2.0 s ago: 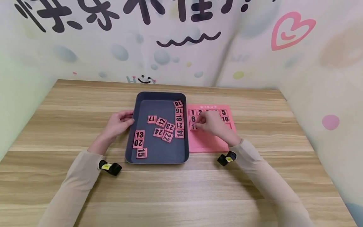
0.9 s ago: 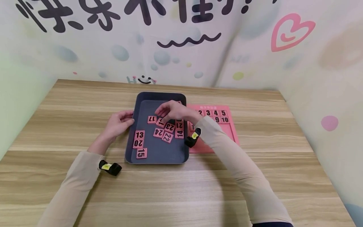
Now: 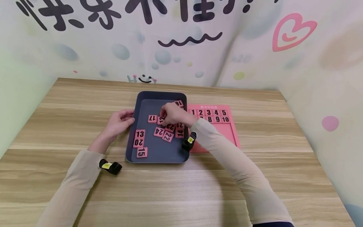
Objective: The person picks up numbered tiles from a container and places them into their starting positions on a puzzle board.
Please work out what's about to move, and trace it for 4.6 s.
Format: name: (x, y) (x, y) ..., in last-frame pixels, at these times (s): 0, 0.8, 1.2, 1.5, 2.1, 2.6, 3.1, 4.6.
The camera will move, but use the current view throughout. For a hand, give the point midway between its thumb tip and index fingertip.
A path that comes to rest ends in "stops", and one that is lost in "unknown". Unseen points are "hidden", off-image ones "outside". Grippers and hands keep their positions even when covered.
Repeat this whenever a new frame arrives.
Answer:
pink number 12 tile: (162, 120) (179, 116) (202, 126) (206, 131) (203, 128) stops
right hand: (160, 121) (179, 117) (202, 128) (206, 133) (204, 132) (205, 131) (196, 121) (141, 122)

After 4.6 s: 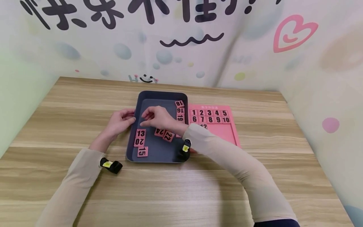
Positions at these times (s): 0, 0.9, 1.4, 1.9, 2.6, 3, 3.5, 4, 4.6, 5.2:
pink number 13 tile: (141, 133) (141, 132) (142, 130) (159, 121) (207, 122) (213, 127) stops
right hand: (142, 122) (141, 132) (143, 130) (159, 121) (206, 124) (212, 129) (212, 128) (211, 125) (190, 119) (180, 123)

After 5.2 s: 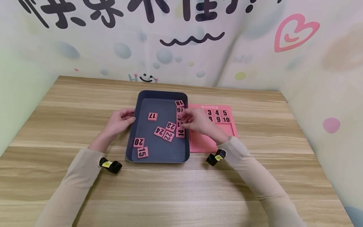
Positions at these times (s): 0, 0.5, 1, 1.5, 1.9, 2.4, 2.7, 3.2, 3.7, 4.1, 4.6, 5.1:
pink number 14 tile: (180, 133) (176, 134) (171, 135) (169, 133) (170, 133) (170, 133) (172, 130) (188, 126) (210, 125) (222, 128) stops
right hand: (179, 123) (175, 132) (168, 134) (168, 133) (169, 133) (169, 133) (172, 130) (189, 127) (210, 126) (222, 129) stops

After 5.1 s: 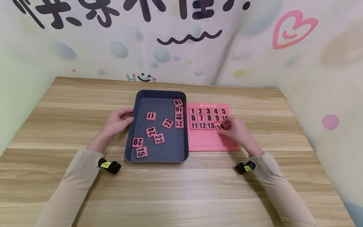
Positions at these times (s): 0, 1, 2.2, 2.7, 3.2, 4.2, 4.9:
right hand: (220, 129) (215, 119) (164, 122) (150, 139) (143, 151) (141, 153) (148, 149)

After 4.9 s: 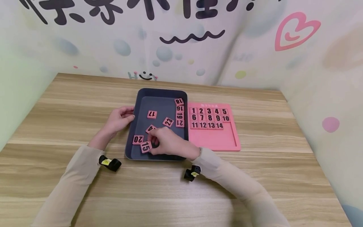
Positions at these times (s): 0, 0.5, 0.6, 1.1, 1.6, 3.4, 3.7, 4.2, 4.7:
pink number 15 tile: (146, 147) (166, 137) (171, 135) (197, 135) (213, 140) (230, 134) (230, 130) (228, 125) (228, 126)
right hand: (148, 147) (169, 138) (174, 136) (199, 137) (215, 141) (229, 136) (229, 131) (230, 127) (213, 115)

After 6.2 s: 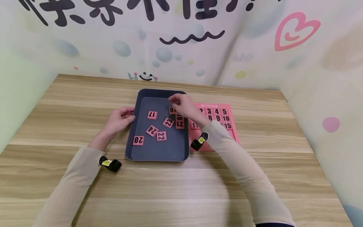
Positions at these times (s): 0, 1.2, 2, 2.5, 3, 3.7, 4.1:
pink number 16 tile: (173, 110) (173, 109) (171, 105) (183, 107) (197, 118) (203, 135) (203, 136)
right hand: (170, 102) (169, 109) (169, 106) (181, 108) (198, 120) (200, 138) (200, 138)

